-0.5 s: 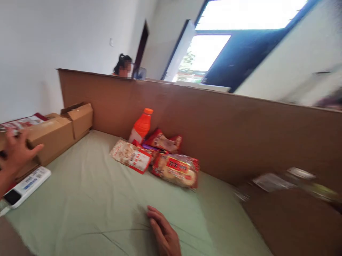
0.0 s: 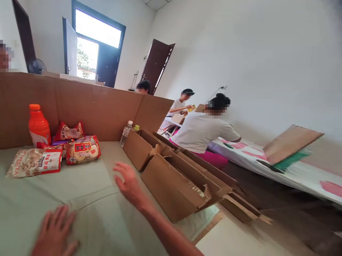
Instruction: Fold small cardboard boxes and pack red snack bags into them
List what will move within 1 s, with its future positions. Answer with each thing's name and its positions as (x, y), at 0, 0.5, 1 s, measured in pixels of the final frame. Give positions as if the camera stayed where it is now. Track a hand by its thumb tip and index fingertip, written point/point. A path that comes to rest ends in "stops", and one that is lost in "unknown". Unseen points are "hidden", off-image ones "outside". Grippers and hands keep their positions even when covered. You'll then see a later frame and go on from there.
open cardboard box with torn flap: (174, 185) (171, 194) (52, 222)
left hand: (75, 235)/(76, 212) outside/(99, 229) outside/(17, 210)
right hand: (116, 177)/(111, 171) (158, 179)/(156, 176) outside/(74, 248)

